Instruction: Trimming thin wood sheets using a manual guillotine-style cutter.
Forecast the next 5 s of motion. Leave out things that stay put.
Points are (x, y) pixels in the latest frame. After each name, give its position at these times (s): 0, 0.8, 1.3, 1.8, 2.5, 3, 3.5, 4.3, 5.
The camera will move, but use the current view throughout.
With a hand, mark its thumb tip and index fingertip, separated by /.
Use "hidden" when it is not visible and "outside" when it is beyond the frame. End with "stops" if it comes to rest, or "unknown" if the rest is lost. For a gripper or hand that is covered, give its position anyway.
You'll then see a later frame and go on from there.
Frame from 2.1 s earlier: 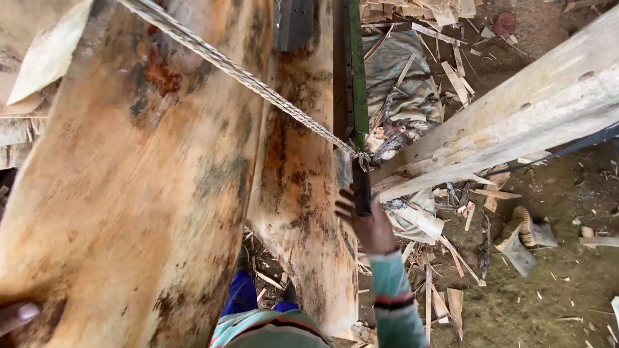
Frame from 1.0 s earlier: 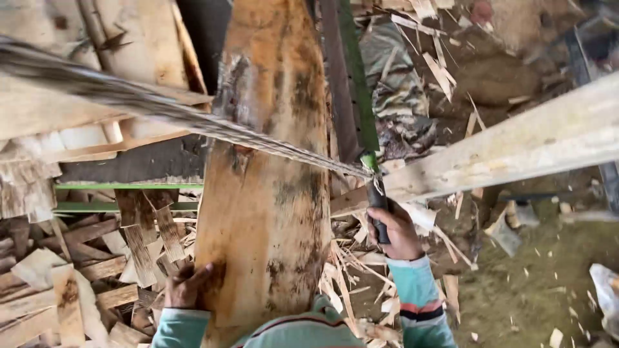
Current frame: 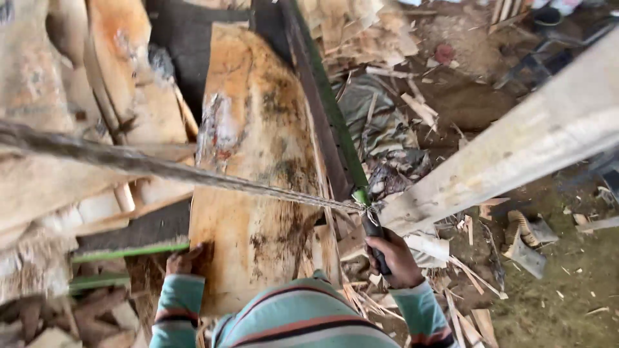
green guillotine blade arm with black handle: (334, 130) (355, 114) (356, 119) (347, 145) (356, 142) (347, 131) stops
dark-stained wood sheet with gray knot: (256, 169) (267, 136) (257, 133) (260, 162) (251, 163) (234, 167) (224, 158) (260, 148) (258, 149)
pale wood sheet with curved notch: (63, 189) (63, 189) (63, 189) (63, 189) (63, 189) (63, 189) (63, 189) (63, 189) (127, 106)
left hand: (185, 255)/(201, 242) (191, 225)/(200, 225) (200, 234)/(201, 232) (198, 228)/(196, 229) (190, 239)/(193, 235) (179, 256)/(180, 245) (160, 239)/(164, 222) (203, 202)/(181, 184) (232, 143)/(240, 126)
right hand: (370, 242)/(369, 243) (367, 228)/(372, 229) (366, 216)/(371, 212) (358, 240)/(363, 235) (364, 233)/(368, 229) (325, 253)/(322, 254) (263, 252)/(269, 247) (311, 257)/(301, 255) (310, 286)/(311, 275)

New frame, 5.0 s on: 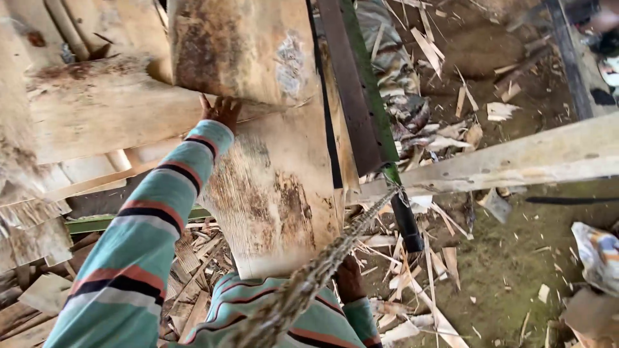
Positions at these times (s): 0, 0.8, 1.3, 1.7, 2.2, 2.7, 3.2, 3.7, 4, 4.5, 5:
green guillotine blade arm with black handle: (366, 102) (366, 102) (366, 102) (366, 102) (372, 106) (367, 103) (365, 99) (356, 110) (367, 101) (356, 114) (357, 109)
dark-stained wood sheet with gray knot: (261, 126) (265, 117) (243, 131) (274, 125) (279, 139) (272, 134) (269, 128) (272, 128) (273, 106) (276, 94) (272, 97)
pale wood sheet with curved notch: (111, 104) (36, 79) (7, 119) stops
left hand: (233, 122)/(240, 99) (70, 149)/(74, 133) (117, 172)/(124, 159) (245, 236)/(245, 226) (281, 261)/(283, 257) (277, 244)/(282, 241) (272, 234)/(273, 233) (271, 231)/(268, 227) (273, 192)/(271, 189) (274, 173)/(269, 166) (270, 170)/(267, 166)
right hand: (330, 270)/(330, 259) (333, 249)/(327, 246) (326, 256)/(321, 252) (347, 254)/(344, 245) (406, 229)/(406, 218) (406, 232)/(405, 218) (395, 226)/(398, 213) (377, 228)/(385, 220) (400, 226)/(403, 217) (371, 228)/(377, 218) (377, 220)/(383, 209)

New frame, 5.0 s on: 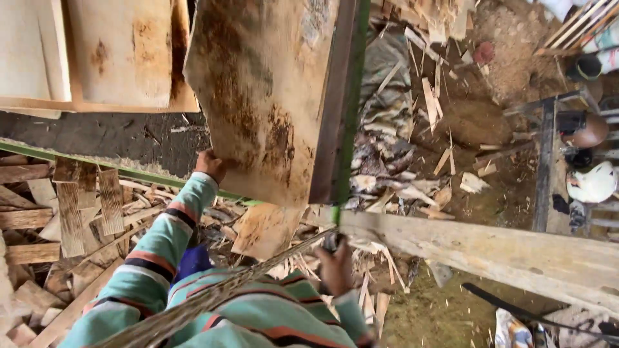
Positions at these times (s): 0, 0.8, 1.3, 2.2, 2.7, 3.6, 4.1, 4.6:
green guillotine blade arm with black handle: (341, 130) (347, 131) (337, 120) (344, 121) (353, 117) (335, 106) (325, 99) (323, 93)
dark-stained wood sheet with gray knot: (261, 87) (254, 96) (252, 85) (255, 77) (258, 100) (275, 104) (275, 98) (273, 95)
left hand: (234, 159)/(232, 154) (227, 196)/(196, 171) (294, 173)/(287, 147) (164, 167)/(173, 158) (189, 195)/(198, 185) (226, 222)/(222, 206) stops
right hand: (318, 247)/(329, 238) (341, 246)/(348, 248) (336, 248)/(336, 241) (341, 263)/(345, 254) (358, 273)/(360, 252) (360, 290)/(361, 272) (361, 296)/(375, 284) (355, 291)/(365, 262)

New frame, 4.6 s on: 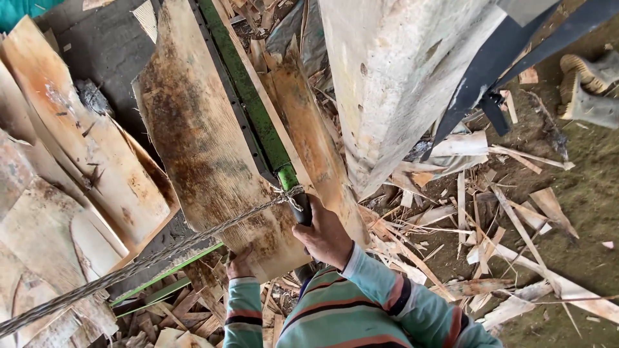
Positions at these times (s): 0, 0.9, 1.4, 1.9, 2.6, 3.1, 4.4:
green guillotine blade arm with black handle: (253, 111) (259, 115) (259, 121) (258, 122) (256, 111) (268, 114) (250, 125)
dark-stained wood sheet with gray knot: (208, 145) (208, 145) (208, 146) (202, 126) (207, 122) (208, 115) (230, 136)
left hand: (246, 246)/(246, 240) (247, 251)/(245, 245) (247, 244)/(244, 240) (239, 208)/(233, 205) (233, 203)/(230, 198) (239, 191)/(237, 185) (247, 199)/(241, 189)
right hand: (299, 227)/(303, 199) (296, 227)/(300, 200) (300, 228)/(310, 206) (303, 228)/(312, 203) (298, 221)/(308, 191) (306, 219)/(317, 196) (309, 224)/(313, 209)

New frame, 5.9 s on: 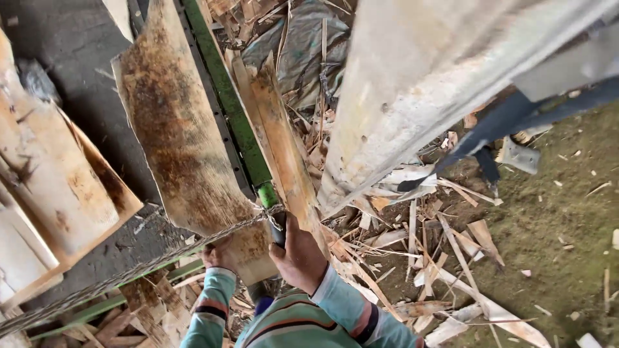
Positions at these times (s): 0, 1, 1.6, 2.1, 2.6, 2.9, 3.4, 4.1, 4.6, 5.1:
green guillotine blade arm with black handle: (237, 126) (245, 125) (242, 124) (263, 144) (235, 132) (244, 137) (240, 121) (241, 120) (238, 124) (243, 125)
dark-stained wood sheet with gray knot: (184, 145) (198, 117) (191, 116) (227, 127) (208, 143) (203, 135) (206, 121) (227, 160) (203, 139) (201, 133)
left hand: (227, 239)/(224, 234) (228, 179)/(221, 178) (225, 182)/(215, 188) (236, 187)/(224, 186) (233, 185)/(220, 189) (227, 189)/(216, 189) (201, 164)/(191, 169) (222, 226)/(220, 221) (214, 207)/(212, 202) (211, 194)/(210, 192)
right hand: (275, 247)/(285, 213) (283, 232)/(294, 217) (277, 230)/(291, 209) (280, 250)/(291, 232) (283, 229)/(294, 210) (282, 230)/(291, 217) (288, 233)/(298, 219) (288, 242)/(284, 231) (275, 245)/(279, 222) (277, 245)/(288, 216)

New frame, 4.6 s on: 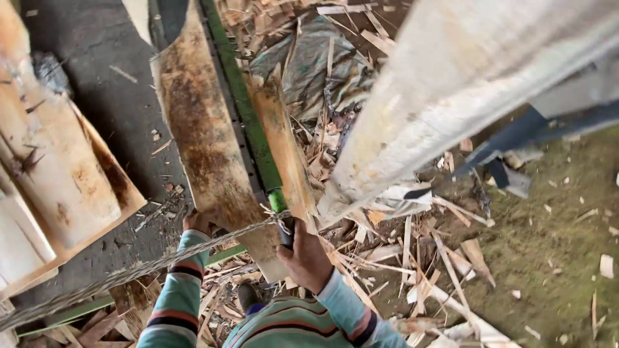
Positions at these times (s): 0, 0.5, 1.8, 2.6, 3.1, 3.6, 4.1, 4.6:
green guillotine blade arm with black handle: (250, 126) (255, 127) (254, 129) (259, 130) (257, 142) (259, 139) (258, 133) (253, 135)
dark-stained wood sheet with gray knot: (208, 140) (206, 134) (202, 125) (228, 128) (209, 115) (206, 114) (208, 108) (223, 126)
left hand: (216, 209)/(213, 204) (214, 196)/(212, 194) (219, 191)/(208, 192) (233, 176)/(225, 179) (216, 165)/(209, 166) (216, 164)/(206, 164) (223, 163)/(208, 165) (230, 171)/(216, 169)
right hand: (282, 249)/(287, 225) (284, 248)/(296, 219) (284, 245)/(295, 218) (297, 242)/(307, 222) (287, 252)/(300, 228) (289, 251)/(301, 229) (288, 247)/(300, 224) (289, 246)/(300, 222)

